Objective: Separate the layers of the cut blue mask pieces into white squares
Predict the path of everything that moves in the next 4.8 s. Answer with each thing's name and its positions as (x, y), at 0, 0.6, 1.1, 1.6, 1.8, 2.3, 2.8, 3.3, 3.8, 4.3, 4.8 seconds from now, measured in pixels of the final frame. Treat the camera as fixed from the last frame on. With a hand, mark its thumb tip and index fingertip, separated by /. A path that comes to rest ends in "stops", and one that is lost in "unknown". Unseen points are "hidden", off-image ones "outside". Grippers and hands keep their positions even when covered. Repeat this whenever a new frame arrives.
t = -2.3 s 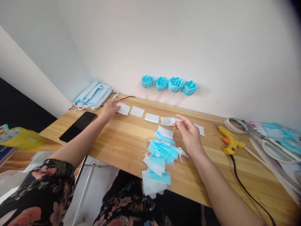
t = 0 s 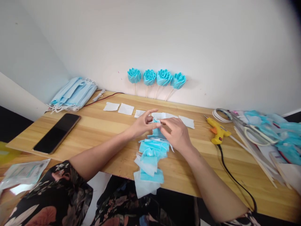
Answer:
blue and white mask square: (157, 126) (178, 114) (175, 116) (161, 124) (159, 124) (157, 120) (157, 122) (161, 126) (157, 120) (161, 115) (158, 116)
blue mask square: hidden (162, 132) (162, 150) stops
right hand: (160, 125)/(157, 124) (182, 110)/(180, 114) (179, 112)/(177, 115) (165, 120)/(163, 121) (163, 120)/(162, 124) (166, 117)/(161, 122) (165, 118)/(162, 124) (167, 117)/(165, 121) (165, 118)/(162, 121) (168, 117)/(166, 119) (170, 115)/(169, 111)

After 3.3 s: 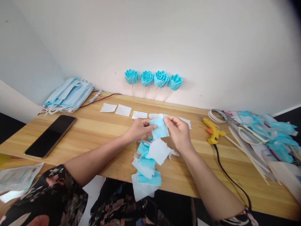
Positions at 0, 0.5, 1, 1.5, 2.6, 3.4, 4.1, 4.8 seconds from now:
blue and white mask square: (159, 127) (155, 121) (159, 116) (155, 117) (115, 99) (106, 118) stops
blue mask square: (159, 151) (159, 151) (159, 151) (159, 151) (159, 151) (159, 151) (159, 151) (170, 128)
left hand: (160, 126)/(155, 130) (155, 119)/(153, 121) (154, 120)/(152, 114) (151, 114)/(149, 115) (110, 95)/(106, 87) (100, 115)/(100, 109) (124, 118)/(126, 112) unknown
right hand: (164, 119)/(162, 122) (163, 119)/(160, 122) (165, 118)/(163, 120) (167, 116)/(166, 112) (175, 113)/(175, 107) (171, 115)/(172, 111) (167, 119)/(163, 114) (179, 122)/(177, 127)

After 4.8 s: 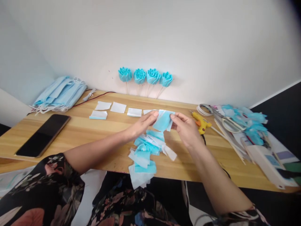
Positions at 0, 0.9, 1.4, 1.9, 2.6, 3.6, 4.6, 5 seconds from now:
blue mask square: (163, 121) (158, 116) (168, 111) (162, 114) (157, 113) (159, 112) (157, 114) (155, 116)
folded white mask layer: hidden hidden (158, 145) (152, 150) stops
right hand: (171, 114)/(170, 119) (165, 111)/(164, 118) (176, 107)/(172, 110) (170, 110)/(168, 116) (159, 116)/(156, 119) (159, 116)/(158, 122) (158, 118)/(159, 125) (157, 119)/(157, 124)

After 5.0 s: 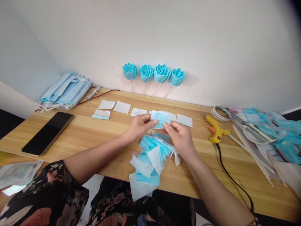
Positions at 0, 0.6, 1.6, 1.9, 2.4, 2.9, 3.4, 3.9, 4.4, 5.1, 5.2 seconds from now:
blue mask square: (161, 120) (159, 117) (156, 117) (155, 119) (157, 119) (157, 119) (156, 118) (155, 113) (156, 117) (152, 117) (151, 117)
right hand: (163, 124)/(162, 129) (168, 120)/(162, 126) (166, 124)/(163, 126) (163, 126)/(161, 126) (167, 125)/(164, 128) (167, 123)/(165, 125) (164, 124)/(163, 126) (169, 121)/(168, 125) (176, 118)/(173, 119) (179, 117)/(174, 124) (177, 118)/(174, 125)

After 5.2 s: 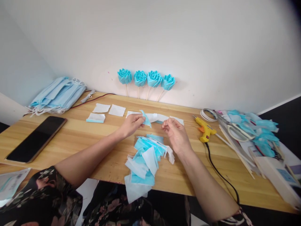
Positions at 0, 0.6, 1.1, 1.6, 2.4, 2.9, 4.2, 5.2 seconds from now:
blue mask square: (146, 119) (146, 120) (151, 126) (154, 130) (153, 132) (153, 132) (156, 132) (152, 125)
left hand: (146, 118)/(143, 126) (146, 118)/(143, 126) (148, 123)/(145, 129) (155, 125)/(155, 125) (101, 106)/(99, 108) (79, 114)/(84, 115) (153, 134)/(151, 137) (151, 127)/(147, 130)
right hand: (169, 119)/(167, 126) (165, 120)/(163, 121) (166, 120)/(165, 123) (158, 125)/(160, 121) (165, 120)/(162, 119) (165, 120)/(163, 119) (160, 126)/(156, 126) (162, 120)/(161, 116)

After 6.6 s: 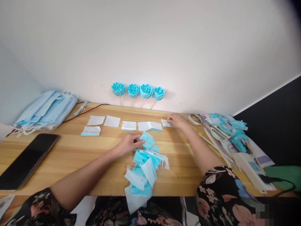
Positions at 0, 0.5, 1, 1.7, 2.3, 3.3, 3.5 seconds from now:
right hand: (169, 120)/(168, 121) (167, 115)/(163, 114) (159, 118)/(158, 120) (153, 123)/(148, 122) (163, 118)/(160, 116) (172, 120)/(168, 119) (170, 119)/(168, 120)

